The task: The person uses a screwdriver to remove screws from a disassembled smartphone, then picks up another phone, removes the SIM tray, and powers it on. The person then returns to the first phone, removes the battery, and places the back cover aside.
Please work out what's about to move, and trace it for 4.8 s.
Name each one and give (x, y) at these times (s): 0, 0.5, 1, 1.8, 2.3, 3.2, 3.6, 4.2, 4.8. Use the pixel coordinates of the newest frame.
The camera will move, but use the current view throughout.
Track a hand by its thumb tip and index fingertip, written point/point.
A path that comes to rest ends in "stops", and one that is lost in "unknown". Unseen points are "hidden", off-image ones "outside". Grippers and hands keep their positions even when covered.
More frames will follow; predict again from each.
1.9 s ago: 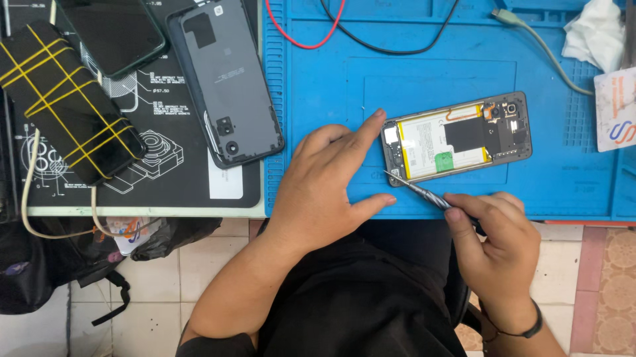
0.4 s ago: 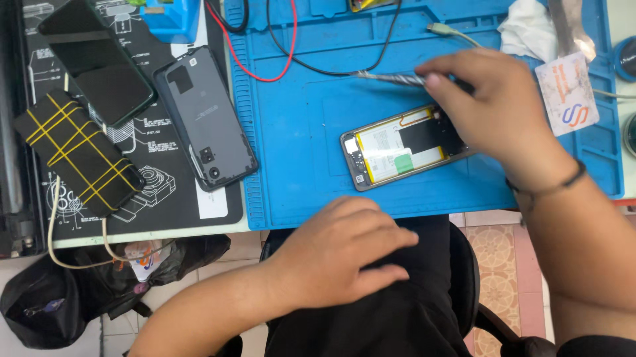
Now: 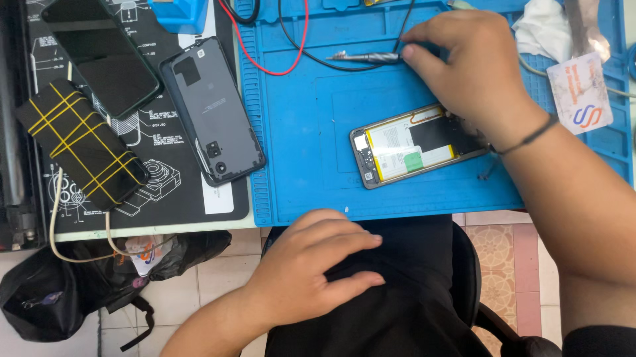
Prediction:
smartphone with back cover removed: (419, 144) (420, 145) (390, 151) (335, 128) (323, 144) (328, 143) (328, 134) (333, 129) (328, 147)
thin metal SIM ejector pin: hidden hidden hidden hidden hidden hidden (427, 143) (412, 140) (405, 169)
left hand: (377, 284)/(374, 243) (334, 242)/(319, 209) (342, 139)/(328, 108) (334, 150)/(301, 92) (323, 154)/(292, 115) (336, 157)/(297, 115) (337, 155)/(299, 110) (326, 149)/(308, 107) (342, 164)/(295, 115)
right hand: (408, 54)/(410, 41) (441, 176)/(423, 101) (412, 164)/(382, 157) (393, 178)/(395, 156) (461, 48)/(466, 30) unknown

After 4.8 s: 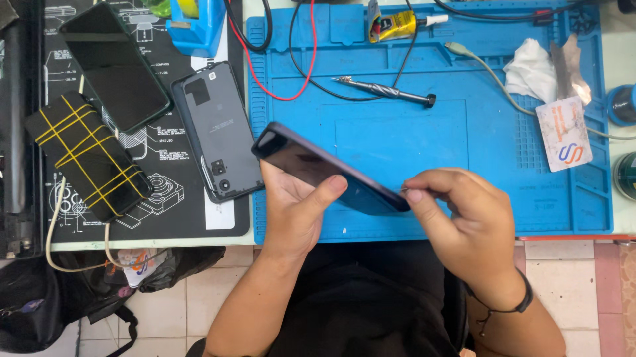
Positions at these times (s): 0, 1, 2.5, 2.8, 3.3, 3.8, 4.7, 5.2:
smartphone with back cover removed: (331, 169) (327, 175) (326, 161) (329, 153) (335, 149) (341, 154) (345, 160) (340, 163)
SIM tray with white card: hidden hidden hidden hidden hidden (401, 189) (454, 131) (452, 84)
thin metal SIM ejector pin: (402, 190) hidden (495, 38) stops
left hand: (342, 184)/(298, 134) (352, 184)/(303, 147) (332, 167)/(291, 125) (335, 163)/(299, 113) (344, 161)/(319, 121) (346, 153)/(323, 114) (348, 157)/(328, 118) (362, 171)/(328, 120)
right hand: (412, 190)/(415, 182) (398, 210)/(400, 205) (411, 189)/(398, 176) (399, 192)/(393, 176) (398, 187)/(394, 169) (410, 189)/(395, 177) (469, 132)/(453, 120) (466, 81)/(478, 71)

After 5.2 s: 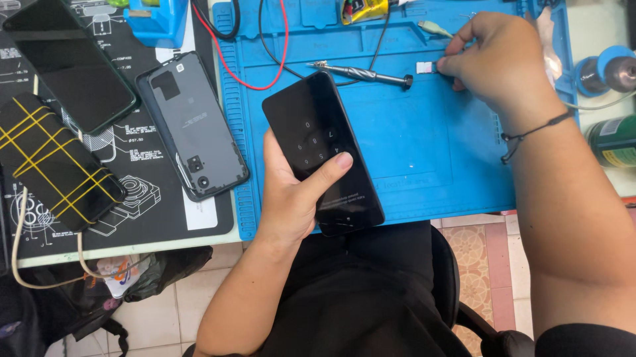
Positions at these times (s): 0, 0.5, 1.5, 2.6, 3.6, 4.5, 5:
smartphone with back cover removed: (323, 154) (324, 156) (322, 159) (324, 162) (359, 127) (369, 143) (364, 161)
left hand: (347, 161)/(308, 111) (350, 169)/(313, 116) (353, 175)/(312, 115) (357, 180)/(315, 119) (379, 171)/(319, 64) (387, 184)/(398, 81) (377, 198)/(413, 79)
right hand: (442, 64)/(453, 54) (392, 211)/(379, 191) (382, 224)/(379, 209) (379, 222)/(378, 203) (380, 171)/(418, 108) (425, 188)/(431, 141) (429, 189)/(410, 123)

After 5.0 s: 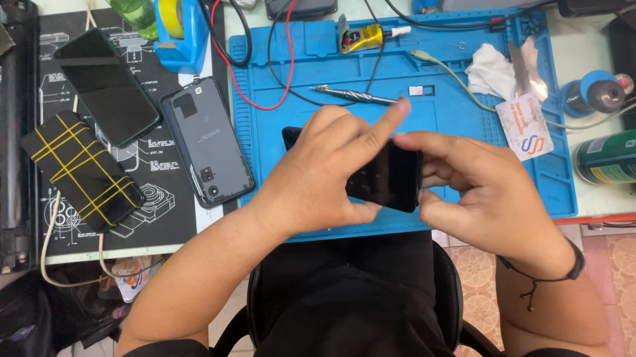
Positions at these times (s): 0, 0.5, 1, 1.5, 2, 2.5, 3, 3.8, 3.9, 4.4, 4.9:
smartphone with back cover removed: (363, 173) (351, 147) (332, 148) (354, 153) (366, 152) (383, 151) (388, 148) (378, 155) (375, 157) (368, 160) (363, 170)
left hand: (376, 208)/(405, 99) (353, 177)/(317, 126) (375, 164)/(318, 99) (381, 171)/(325, 90) (373, 184)/(321, 89) (387, 209)/(345, 87) (379, 202)/(368, 83) (354, 193)/(389, 102) (352, 192)/(390, 105) (342, 188)/(393, 119) (336, 178)/(402, 140)
right hand: (425, 200)/(405, 138) (417, 209)/(434, 186) (392, 219)/(394, 191) (383, 208)/(386, 176) (391, 190)/(401, 168) (413, 179)/(438, 117) (438, 161)/(452, 140) (432, 179)/(432, 154) (430, 180)/(430, 156) (424, 184)/(414, 157) (420, 186)/(414, 160)

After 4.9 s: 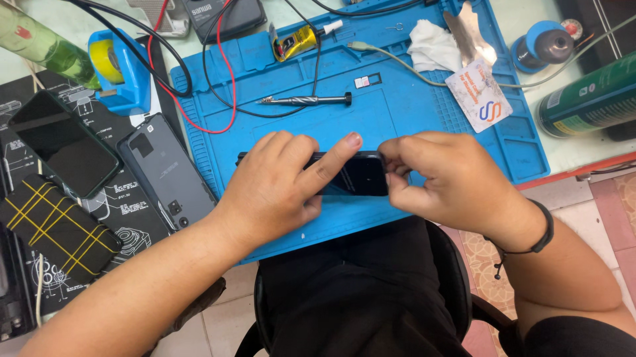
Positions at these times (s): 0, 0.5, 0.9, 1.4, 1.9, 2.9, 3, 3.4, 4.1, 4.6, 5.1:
smartphone with back cover removed: (333, 175) (324, 169) (324, 168) (323, 171) (332, 156) (372, 146) (375, 149) (373, 151) (360, 151) (357, 157) (315, 133)
left hand: (311, 186)/(360, 139) (320, 174)/(379, 163) (317, 173)/(378, 169) (318, 174)/(381, 176) (320, 172)/(345, 126) (367, 176)/(347, 107) (369, 175)/(363, 108) (362, 186)/(363, 111) (353, 182)/(344, 112) (352, 184)/(342, 115) (322, 161)/(291, 92)
right hand: (393, 178)/(379, 154) (396, 182)/(381, 164) (391, 181)/(376, 171) (377, 187)/(373, 174) (400, 134)/(396, 103) (418, 142)/(409, 117) (419, 134)/(409, 111) (414, 125)/(405, 105) (386, 155)/(391, 109) (375, 161)/(385, 119) (394, 136)/(395, 110)

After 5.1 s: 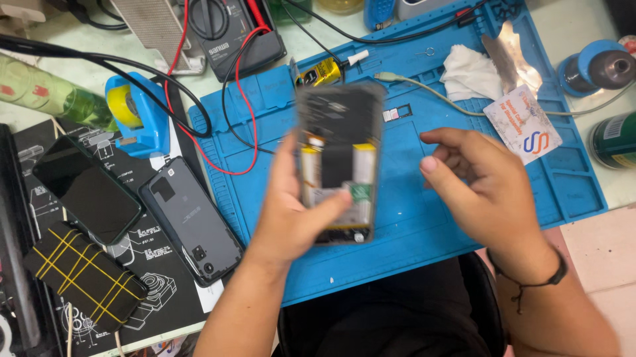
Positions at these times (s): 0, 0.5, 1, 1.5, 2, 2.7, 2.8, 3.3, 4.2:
smartphone with back cover removed: (338, 164) (294, 144) (353, 151) (360, 153) (362, 153) (361, 157) (359, 157) (356, 158) (205, 143)
metal precision screwdriver: (340, 137) (349, 136) (424, 132) (399, 136) (411, 131) (400, 122) (402, 118) (398, 115) (425, 117)
left hand: (347, 194)/(312, 121) (321, 171)/(280, 110) (355, 180)/(327, 102) (365, 181)/(334, 103) (367, 185)/(336, 105) (371, 181)/(335, 99) (370, 180)/(333, 99) (368, 182)/(331, 100) (223, 158)/(173, 113)
right hand: (423, 164)/(423, 136) (366, 138)/(370, 129) (479, 130)/(487, 123) (447, 129)/(459, 130) (437, 137)/(460, 122) (442, 122)/(443, 75) (438, 117)/(440, 74) (423, 121)/(428, 95) (439, 111)/(444, 109)

